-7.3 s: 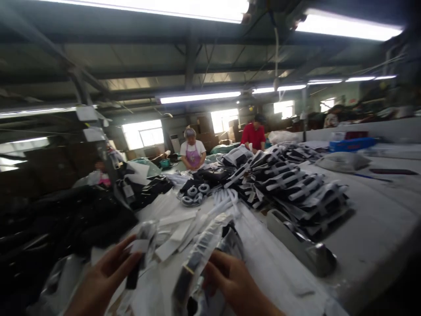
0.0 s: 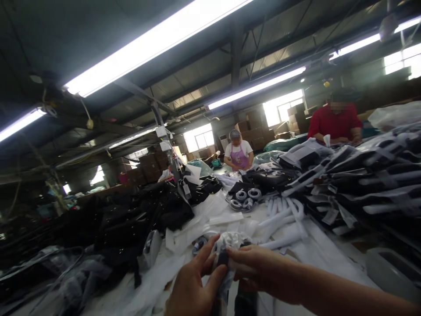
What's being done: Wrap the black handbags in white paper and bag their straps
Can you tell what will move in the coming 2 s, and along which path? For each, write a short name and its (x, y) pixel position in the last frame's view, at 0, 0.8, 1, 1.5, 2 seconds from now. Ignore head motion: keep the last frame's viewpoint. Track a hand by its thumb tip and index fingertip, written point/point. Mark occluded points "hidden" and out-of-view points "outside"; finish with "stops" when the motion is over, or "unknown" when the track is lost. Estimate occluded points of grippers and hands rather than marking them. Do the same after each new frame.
black strap in clear plastic bag: (224, 265) (224, 270) (222, 271) (225, 271) (226, 280)
narrow paper strip: (233, 291) (212, 258) (230, 264) (223, 262) (227, 263)
left hand: (227, 266)/(217, 235) (224, 265)/(225, 259) (219, 267)/(221, 260) (229, 269)/(222, 263) (225, 273)/(225, 271)
right hand: (225, 247)/(222, 262) (227, 250)/(232, 270) (235, 252)/(228, 263) unknown

